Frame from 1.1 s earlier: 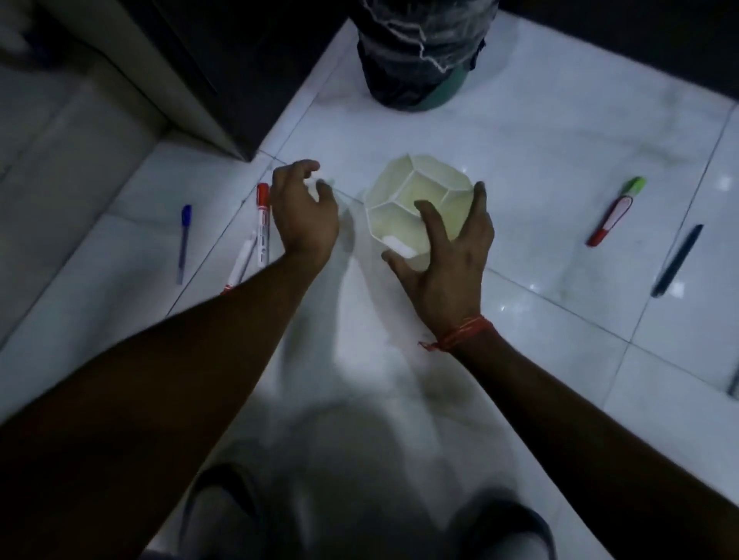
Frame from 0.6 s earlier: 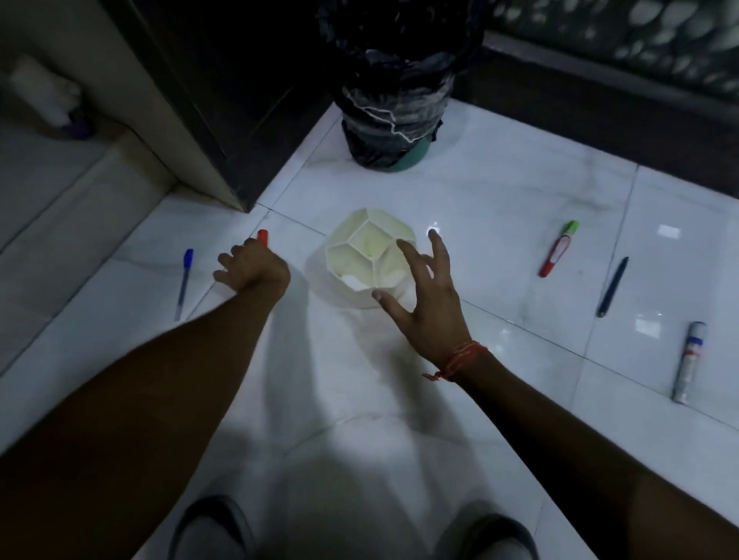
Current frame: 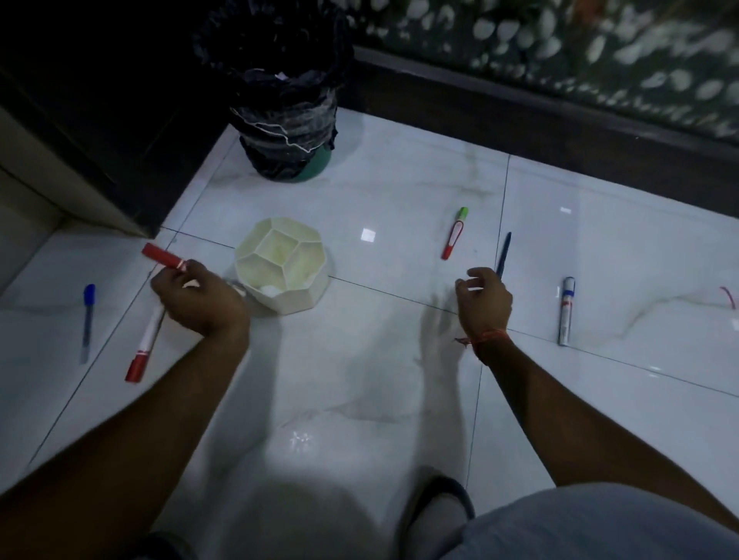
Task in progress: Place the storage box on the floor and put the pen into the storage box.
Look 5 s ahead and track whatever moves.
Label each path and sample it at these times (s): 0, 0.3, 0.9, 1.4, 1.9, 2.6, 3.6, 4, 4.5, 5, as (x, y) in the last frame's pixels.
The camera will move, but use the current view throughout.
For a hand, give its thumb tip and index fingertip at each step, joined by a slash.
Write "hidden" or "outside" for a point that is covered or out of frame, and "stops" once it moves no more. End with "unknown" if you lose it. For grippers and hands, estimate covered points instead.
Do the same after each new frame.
red-capped white marker: (185, 268) (411, 208) (474, 254) (284, 222) (299, 250) (295, 271) stops
red-capped white marker: (147, 343) (147, 343) (147, 343) (147, 343) (147, 343) (147, 343) (147, 343) (147, 343) (147, 343) (179, 274)
blue-capped marker: (566, 311) (566, 311) (541, 292) (336, 218) (315, 231) (306, 264) stops
blue ballpoint pen: (88, 322) (88, 322) (88, 322) (88, 322) (88, 322) (82, 295) (397, 170) (399, 173) (271, 196) (274, 220)
red correction pen with green cap: (455, 233) (455, 233) (455, 233) (455, 233) (455, 233) (455, 233) (437, 219) (430, 213) (299, 188) (284, 220)
left hand: (190, 261)/(182, 261) (414, 219)/(414, 209) (480, 262)/(470, 257) (296, 229)/(280, 216) (304, 250)/(297, 241) (102, 310)/(79, 303) (394, 189)/(394, 184) (399, 193)/(396, 189) (272, 210)/(275, 205) (175, 272)/(158, 257)
right hand: (462, 279)/(468, 273) (531, 281)/(538, 277) (529, 307)/(542, 312) (335, 227)/(339, 223) (315, 242)/(319, 239) (188, 246)/(180, 229) (428, 197)/(435, 196) (421, 231)/(425, 232) (297, 214)/(295, 205) (228, 186)/(235, 163)

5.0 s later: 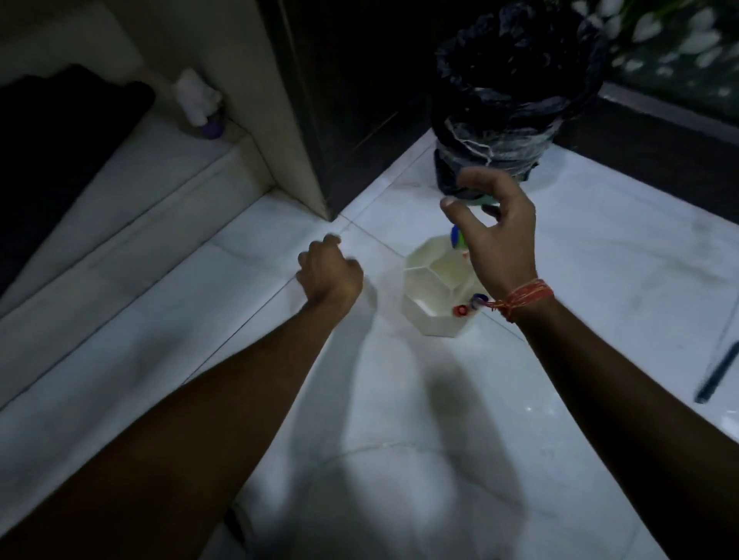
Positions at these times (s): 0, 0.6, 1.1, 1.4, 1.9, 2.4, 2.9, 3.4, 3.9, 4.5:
pale hexagonal storage box: (443, 286) (443, 286) (443, 286) (443, 286) (443, 286) (443, 286) (443, 282) outside hidden hidden
red-capped white marker: (460, 311) (460, 311) (460, 311) (460, 311) (460, 311) (460, 311) (460, 311) outside hidden hidden
red-capped white marker: (364, 259) (464, 175) (666, 375) (644, 355) (438, 222) (418, 290) (410, 274) outside hidden hidden
blue-capped marker: (477, 301) (477, 301) (477, 301) (477, 301) (477, 301) (477, 301) (477, 301) outside hidden hidden
blue ballpoint pen: (455, 239) (455, 239) (455, 239) (455, 239) (455, 239) (455, 239) (455, 239) outside hidden hidden
red correction pen with green cap: (464, 244) (464, 244) (464, 244) (464, 244) (464, 244) (464, 244) (464, 244) outside hidden hidden
dark pen: (718, 372) (718, 372) (718, 372) (721, 355) (544, 204) (440, 310) (433, 303) outside hidden hidden
left hand: (349, 260)/(339, 242) (458, 188)/(460, 173) (657, 363)/(660, 368) (631, 344)/(645, 354) (441, 202)/(443, 212) (435, 279)/(419, 286) (364, 227)/(368, 239) outside unknown
right hand: (447, 199)/(459, 178) (505, 186)/(511, 173) (702, 360)/(734, 361) (702, 386)/(706, 371) (526, 200)/(517, 200) (441, 283)/(448, 263) (429, 324)/(450, 285) outside unknown

